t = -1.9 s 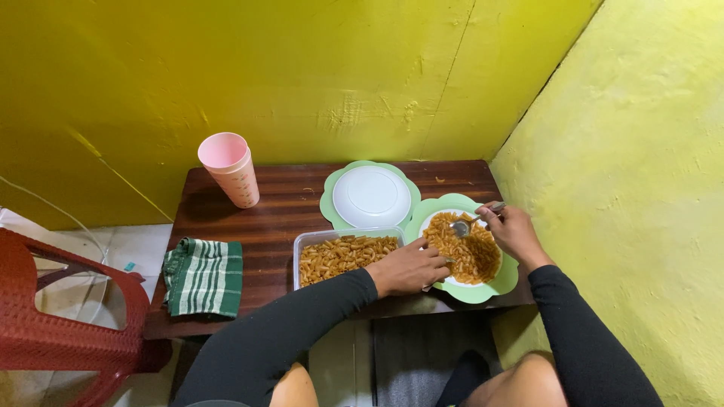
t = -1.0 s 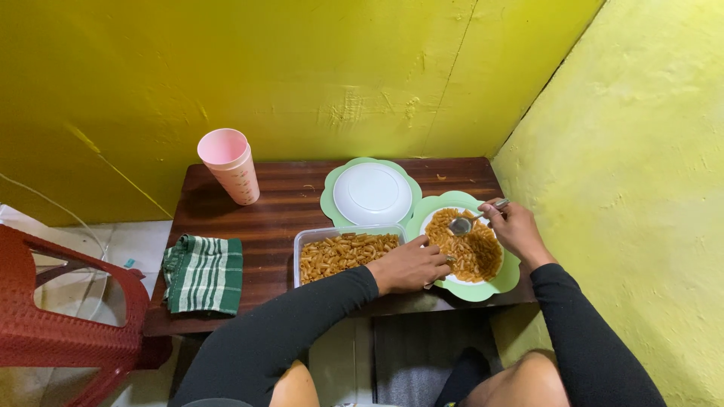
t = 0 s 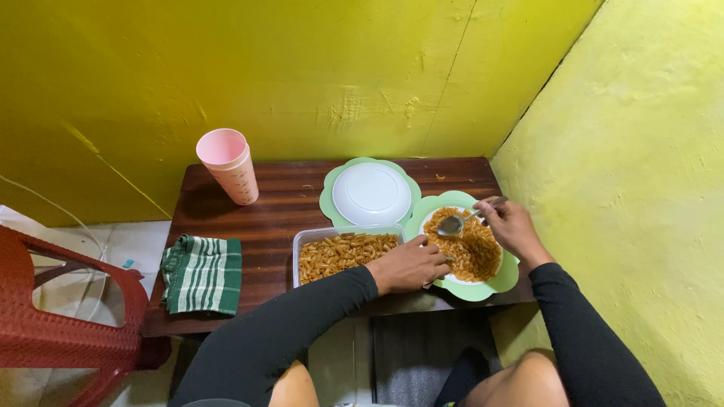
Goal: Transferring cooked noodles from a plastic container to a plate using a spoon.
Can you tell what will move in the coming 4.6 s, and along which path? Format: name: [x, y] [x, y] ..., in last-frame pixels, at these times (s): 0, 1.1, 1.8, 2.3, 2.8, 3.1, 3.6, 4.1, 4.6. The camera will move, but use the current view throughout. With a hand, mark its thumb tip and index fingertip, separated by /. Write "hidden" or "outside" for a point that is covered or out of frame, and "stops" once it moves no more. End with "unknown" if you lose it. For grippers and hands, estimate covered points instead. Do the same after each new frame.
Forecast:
metal spoon: [471, 215] [466, 218] [479, 215] [478, 202] [412, 209] [396, 223] [399, 227] [407, 221] [419, 213]
metal fork: [442, 259] [442, 258] [442, 259] [430, 238] [357, 240] [364, 253] [372, 268] [379, 261] [367, 247]
left hand: [443, 276]/[439, 271] [443, 275]/[439, 270] [439, 271]/[440, 271] [429, 252]/[427, 251] [352, 255]/[358, 245] [360, 266]/[366, 258] [378, 270]/[380, 264] [381, 270]/[385, 263] [368, 247]/[372, 245]
right hand: [478, 204]/[473, 208] [473, 206]/[469, 209] [487, 203]/[483, 207] [489, 189]/[482, 195] [421, 190]/[418, 196] [398, 214]/[399, 215] [401, 214]/[400, 220] [418, 201]/[413, 209] [432, 195]/[426, 203]

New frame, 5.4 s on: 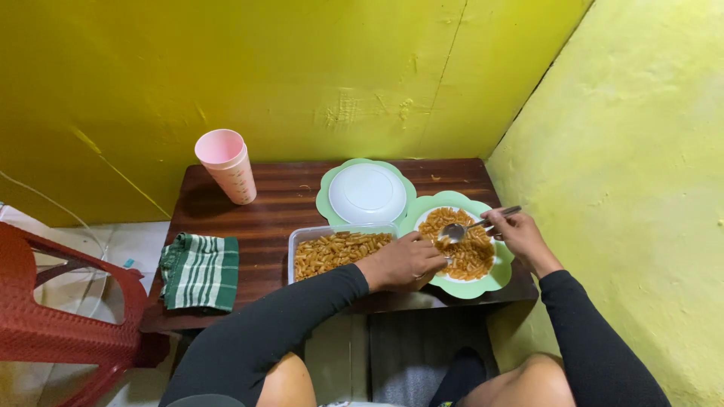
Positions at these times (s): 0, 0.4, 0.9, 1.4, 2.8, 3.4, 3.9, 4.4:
metal spoon: [480, 223] [468, 227] [481, 211] [473, 211] [468, 218] [461, 217] [470, 215] [463, 220]
metal fork: [441, 251] [438, 257] [438, 259] [442, 267] [435, 259] stops
left hand: [439, 264]/[437, 265] [436, 269]/[432, 267] [434, 267]/[429, 266] [443, 280]/[438, 273] [431, 270]/[430, 271] stops
right hand: [491, 211]/[487, 214] [479, 210]/[476, 213] [492, 199]/[487, 203] [481, 200]/[477, 207] [476, 205]/[473, 209] [469, 204]/[465, 207] [479, 201]/[475, 206] [470, 208]/[467, 211]

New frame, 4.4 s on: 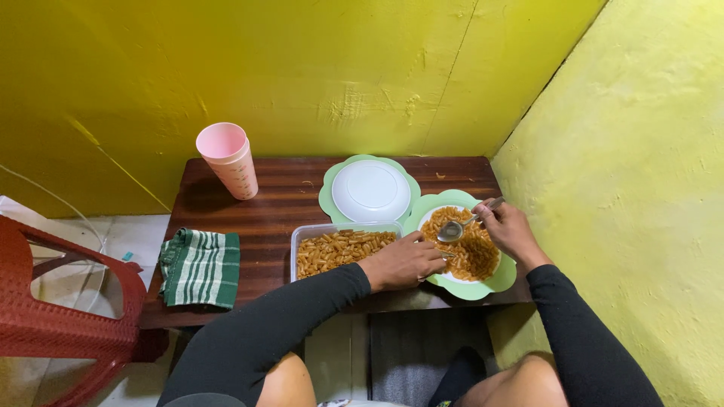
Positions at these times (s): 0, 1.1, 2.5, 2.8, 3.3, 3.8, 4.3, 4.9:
metal spoon: [469, 219] [400, 210] [408, 212] [434, 205] [479, 209] [483, 219] [479, 213] [467, 222]
metal fork: [442, 257] [358, 252] [388, 258] [395, 250] [431, 249] [435, 253] [427, 253] [429, 252]
left hand: [438, 267]/[436, 266] [353, 267]/[355, 261] [384, 272]/[387, 270] [393, 265]/[394, 261] [429, 266]/[427, 264] [434, 266]/[428, 264] [426, 265]/[423, 263] [426, 264]/[421, 263]
right hand: [477, 207]/[474, 210] [408, 195]/[407, 199] [422, 196]/[417, 202] [447, 188]/[440, 195] [497, 194]/[489, 200] [495, 204]/[490, 207] [488, 200]/[483, 203] [477, 208]/[474, 212]

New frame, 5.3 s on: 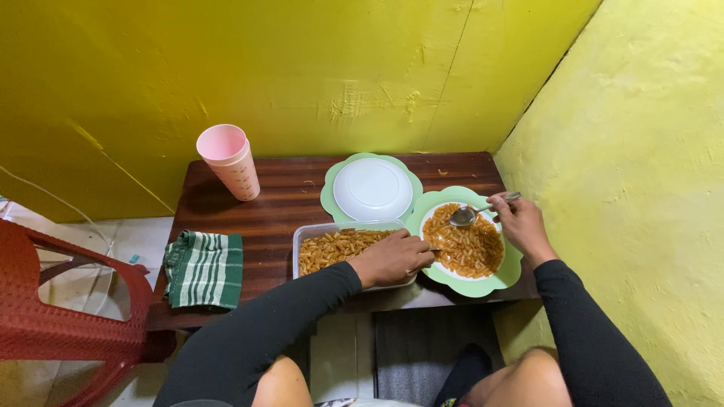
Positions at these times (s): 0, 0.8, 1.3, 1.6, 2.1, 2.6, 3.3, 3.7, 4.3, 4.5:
metal spoon: [484, 208] [476, 208] [472, 211] [470, 217] [475, 214] [478, 211] [469, 214] [480, 208] [471, 208] [467, 211]
metal fork: [432, 250] [432, 249] [431, 249] [431, 250] [431, 250] [431, 250] [437, 247] [445, 249] [453, 254] [452, 254]
left hand: [427, 263]/[422, 261] [428, 262]/[423, 260] [428, 263]/[421, 260] [428, 262]/[422, 260] [427, 262]/[421, 261] [427, 262]/[422, 261] [436, 261]/[429, 259] [443, 264]/[439, 260] [453, 268]/[447, 264] [448, 266]/[443, 263]
right hand: [493, 197]/[490, 198] [485, 198]/[480, 200] [480, 200]/[475, 202] [478, 205]/[474, 207] [480, 204]/[476, 206] [486, 200]/[482, 204] [477, 201]/[473, 206] [489, 196]/[484, 199] [480, 198]/[476, 199] [477, 198]/[472, 201]

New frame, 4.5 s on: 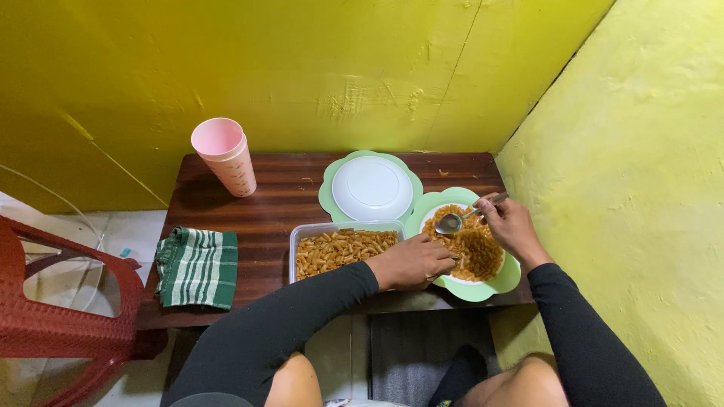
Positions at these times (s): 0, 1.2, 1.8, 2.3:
metal spoon: [468, 214] [484, 213] [476, 216] [476, 209]
metal fork: [452, 257] [431, 246] [432, 246] [427, 233]
left hand: [448, 269]/[443, 266] [433, 261]/[425, 259] [432, 260]/[424, 258] [421, 252]/[424, 246]

